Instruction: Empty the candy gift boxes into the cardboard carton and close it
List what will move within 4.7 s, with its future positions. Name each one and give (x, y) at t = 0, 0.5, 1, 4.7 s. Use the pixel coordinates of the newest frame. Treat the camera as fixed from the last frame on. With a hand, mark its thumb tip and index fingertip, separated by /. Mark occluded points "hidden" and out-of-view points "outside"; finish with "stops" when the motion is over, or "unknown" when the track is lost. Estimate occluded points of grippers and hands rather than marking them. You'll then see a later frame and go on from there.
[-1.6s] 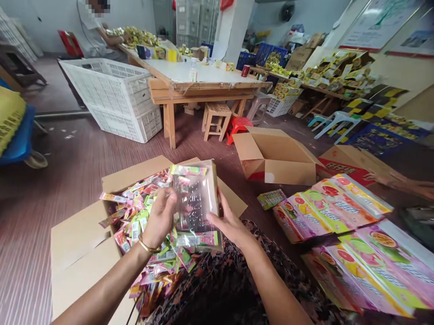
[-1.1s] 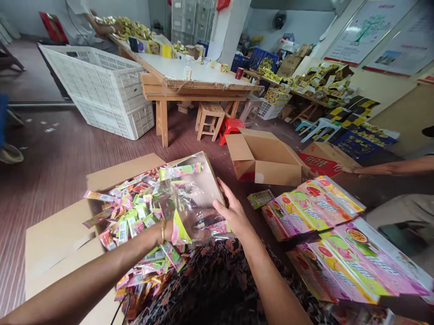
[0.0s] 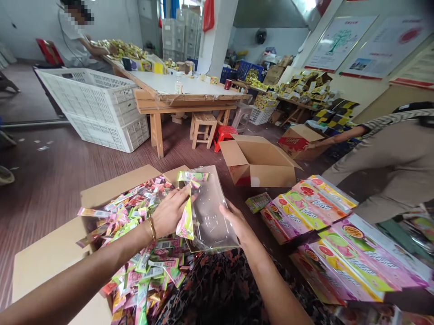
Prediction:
green and pink candy gift box with clear plastic tray: (205, 209) (198, 211) (199, 202) hidden
heap of colorful candy sachets: (139, 244) (139, 244) (139, 244) (160, 238)
left hand: (193, 219)/(199, 196) (182, 187)/(203, 187) (186, 211)/(181, 221) (170, 234)/(173, 217)
right hand: (220, 203)/(214, 192) (208, 208)/(212, 191) (210, 206)/(220, 184) (241, 243)/(237, 230)

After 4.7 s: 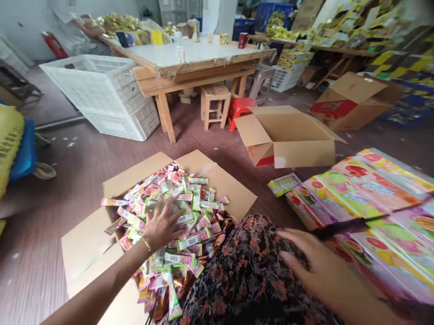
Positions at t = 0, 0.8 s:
left hand: (182, 225)/(184, 207) (171, 200)/(166, 188)
right hand: (264, 242)/(257, 224) (183, 240)/(191, 221)

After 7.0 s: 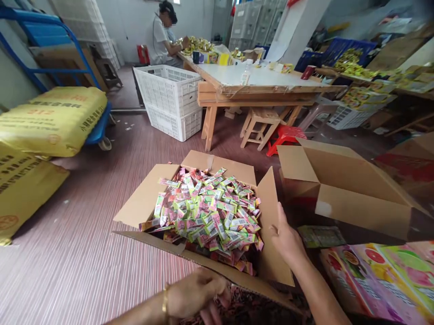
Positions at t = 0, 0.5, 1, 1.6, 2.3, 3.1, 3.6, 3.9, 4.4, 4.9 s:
brown cardboard carton of candy: (203, 226) (205, 219) (209, 215) (210, 210) (214, 204) (215, 204) (217, 199) (227, 193) (227, 182) (218, 190)
right hand: (275, 224)/(282, 204) (275, 224)/(279, 205) (248, 220)/(256, 204) (234, 247)/(231, 222) (242, 221)/(237, 220) (233, 215)/(239, 207) (269, 188)/(273, 185) (260, 165)/(256, 168) (263, 153)/(260, 162) (261, 207)/(247, 199)

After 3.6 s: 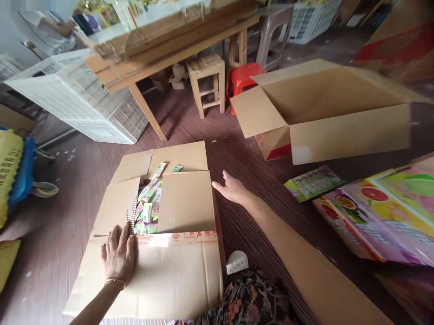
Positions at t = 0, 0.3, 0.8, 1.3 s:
brown cardboard carton of candy: (156, 226) (160, 215) (138, 211) (134, 226)
left hand: (130, 237)/(125, 225) (133, 235)/(130, 227) (125, 232)/(126, 225) (96, 233)/(91, 234)
right hand: (209, 184)/(221, 172) (196, 152)/(201, 155) (172, 145)/(180, 156) (186, 235)/(181, 217)

